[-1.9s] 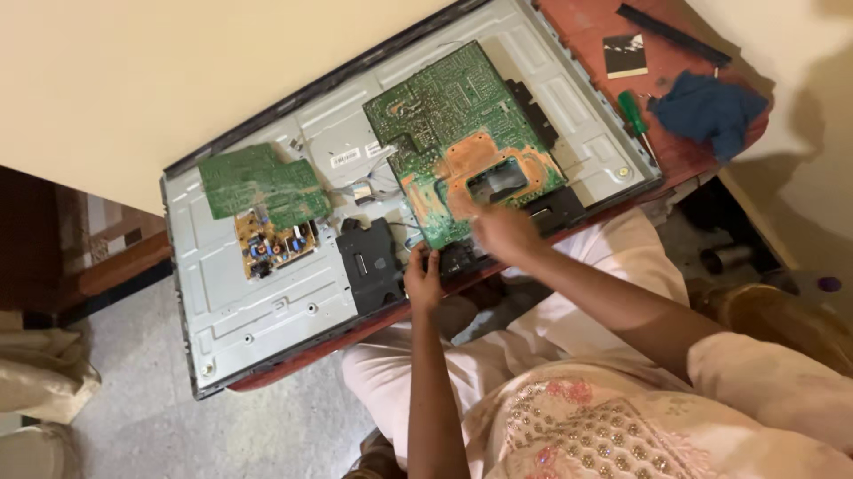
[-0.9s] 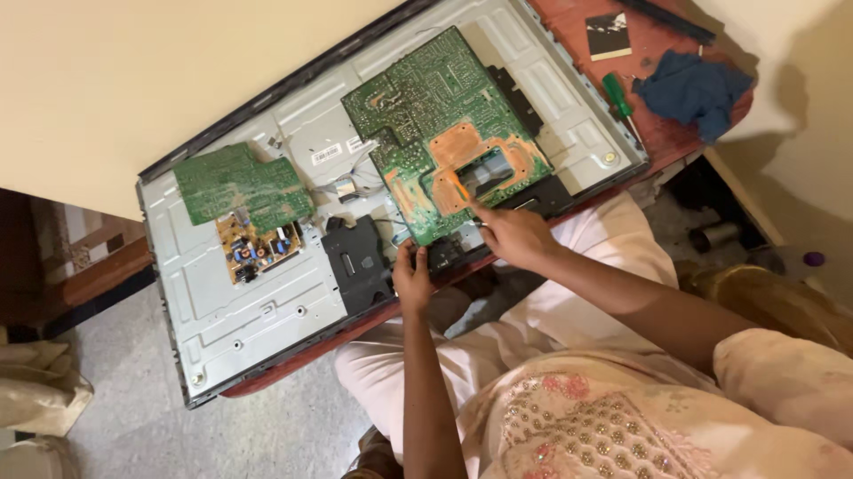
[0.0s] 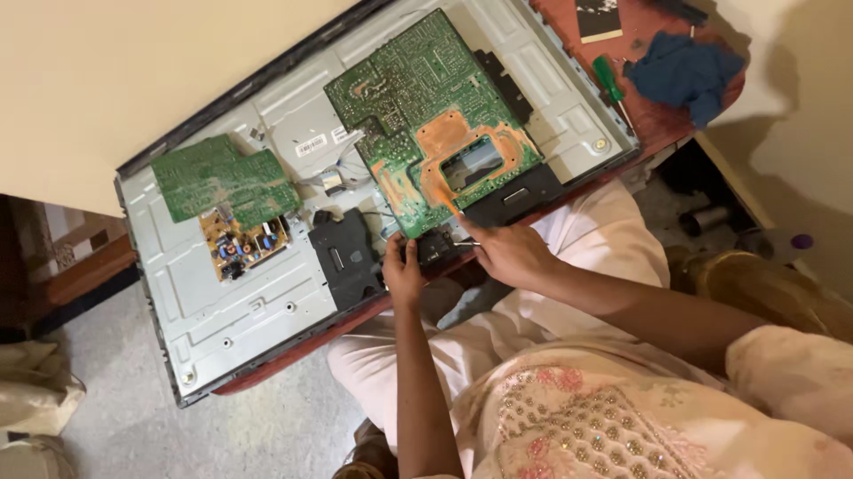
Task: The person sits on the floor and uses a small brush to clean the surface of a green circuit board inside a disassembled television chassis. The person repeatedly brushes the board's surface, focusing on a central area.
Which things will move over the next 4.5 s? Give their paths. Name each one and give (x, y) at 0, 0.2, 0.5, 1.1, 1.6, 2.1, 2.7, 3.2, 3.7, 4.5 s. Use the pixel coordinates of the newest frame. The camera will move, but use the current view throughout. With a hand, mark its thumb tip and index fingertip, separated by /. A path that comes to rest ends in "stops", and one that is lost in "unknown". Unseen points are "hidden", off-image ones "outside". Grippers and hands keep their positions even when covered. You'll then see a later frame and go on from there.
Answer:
orange toothbrush: (452, 208) (407, 247) (441, 215) (578, 100) (550, 119) (557, 133) stops
right hand: (481, 251)/(456, 215) (445, 275)/(417, 244) (472, 261)/(447, 219) (578, 134)/(583, 103) (562, 140)/(553, 118) (465, 171)/(445, 170) (460, 154)/(446, 152) (460, 170)/(448, 169) (446, 176)/(432, 172) (457, 161)/(443, 161)

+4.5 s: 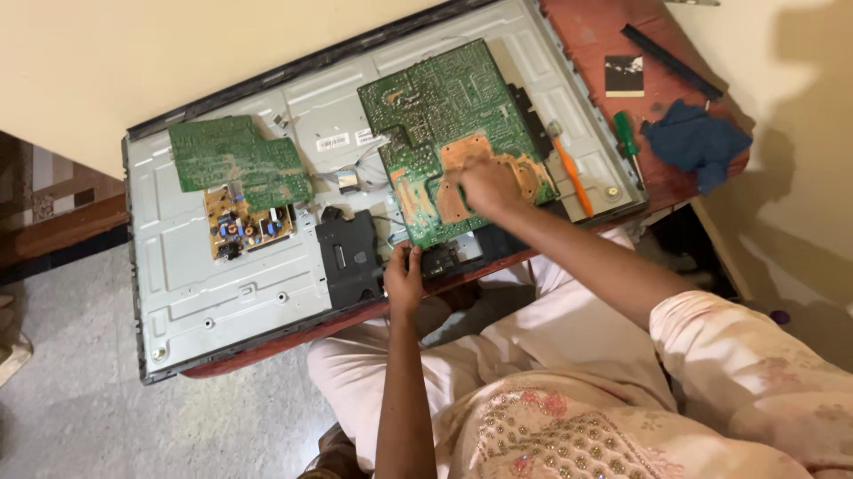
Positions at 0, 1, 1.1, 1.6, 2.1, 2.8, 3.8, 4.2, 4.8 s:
right hand: (472, 180)/(457, 178) (464, 186)/(448, 180) (481, 171)/(460, 166) (479, 209)/(454, 203) (468, 222)/(441, 216) (467, 227)/(443, 220) (442, 208)/(420, 204) (434, 208)/(415, 204) (432, 209)/(414, 206)

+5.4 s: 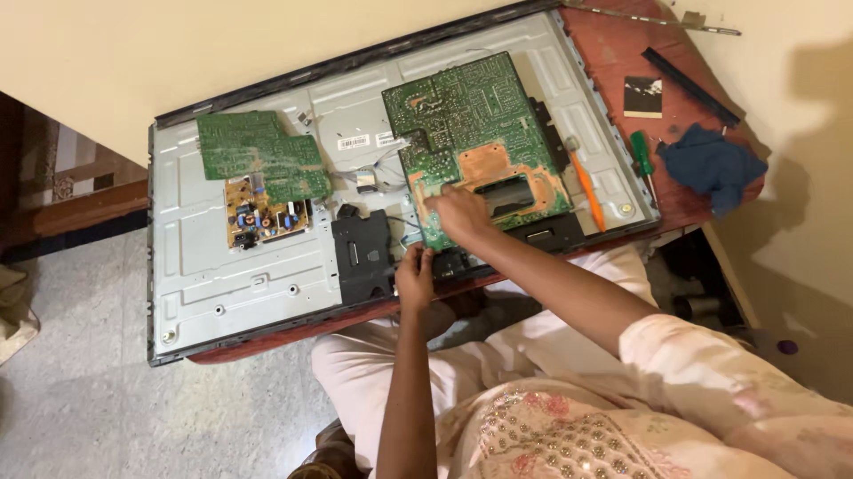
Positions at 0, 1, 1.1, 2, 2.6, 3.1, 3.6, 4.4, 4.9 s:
right hand: (444, 208)/(428, 204) (455, 210)/(436, 208) (446, 204)/(427, 201) (474, 225)/(452, 218) (473, 231)/(452, 224) (464, 211)/(445, 207) (456, 194)/(436, 191) (471, 221)/(453, 218) (462, 209)/(446, 206)

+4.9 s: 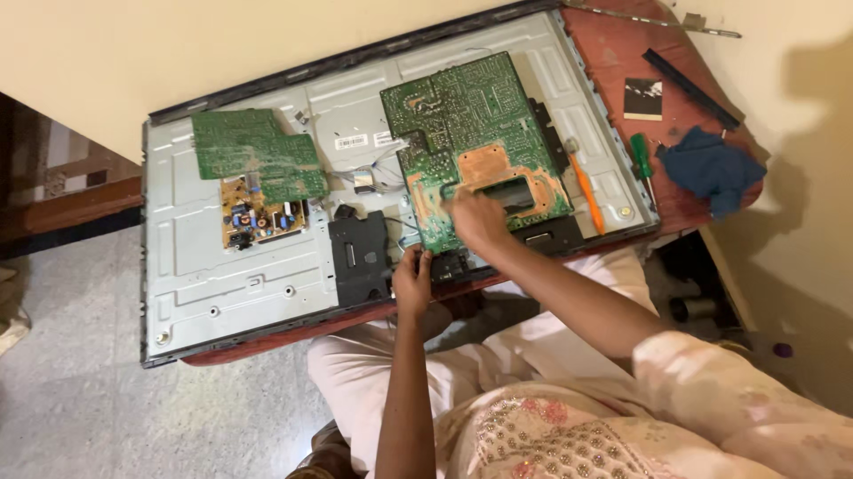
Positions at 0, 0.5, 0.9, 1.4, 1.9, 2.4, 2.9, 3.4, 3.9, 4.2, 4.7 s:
right hand: (461, 211)/(444, 207) (445, 195)/(432, 192) (462, 211)/(447, 210) (476, 225)/(452, 218) (471, 232)/(452, 223) (467, 219)/(451, 215) (457, 200)/(442, 197) (467, 222)/(451, 221) (456, 200)/(441, 196) (471, 220)/(450, 215) (472, 226)/(450, 220)

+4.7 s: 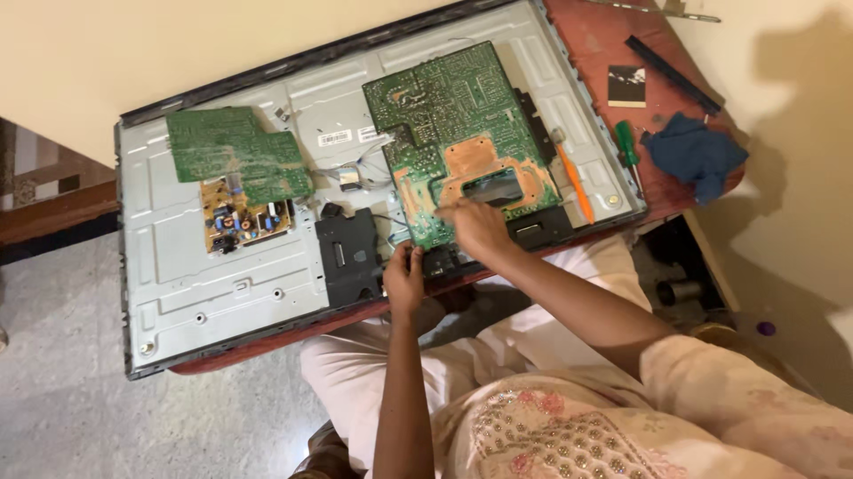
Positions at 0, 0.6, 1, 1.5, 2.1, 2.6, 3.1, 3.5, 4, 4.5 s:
right hand: (460, 220)/(438, 214) (457, 217)/(437, 213) (448, 202)/(429, 198) (442, 186)/(425, 184) (438, 191)/(428, 187) (440, 191)/(426, 188) (455, 221)/(435, 214) (448, 204)/(437, 199) (454, 213)/(444, 212) (458, 220)/(438, 216)

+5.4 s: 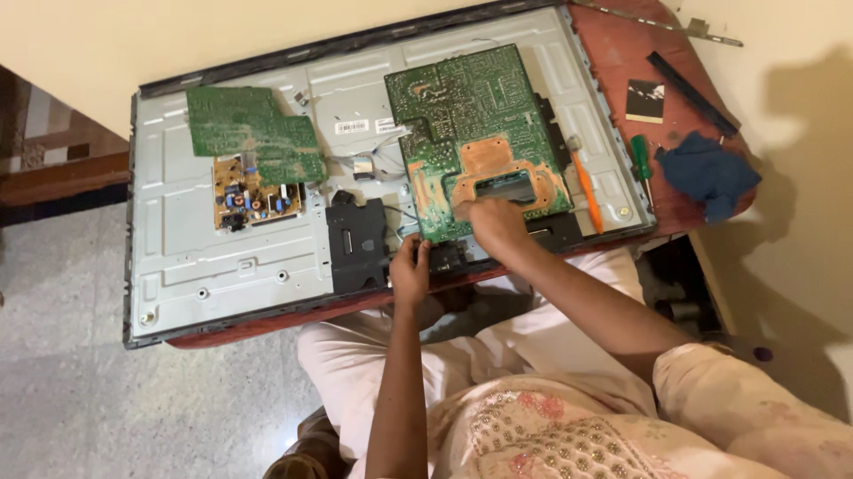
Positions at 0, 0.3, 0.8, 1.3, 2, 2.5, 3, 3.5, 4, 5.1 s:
right hand: (480, 216)/(460, 213) (461, 203)/(452, 187) (450, 190)/(446, 182) (436, 181)/(433, 175) (435, 174)/(433, 167) (437, 170)/(436, 168) (437, 175)/(435, 169) (445, 179)/(441, 171) (440, 185)/(438, 175) (439, 171)/(436, 171)

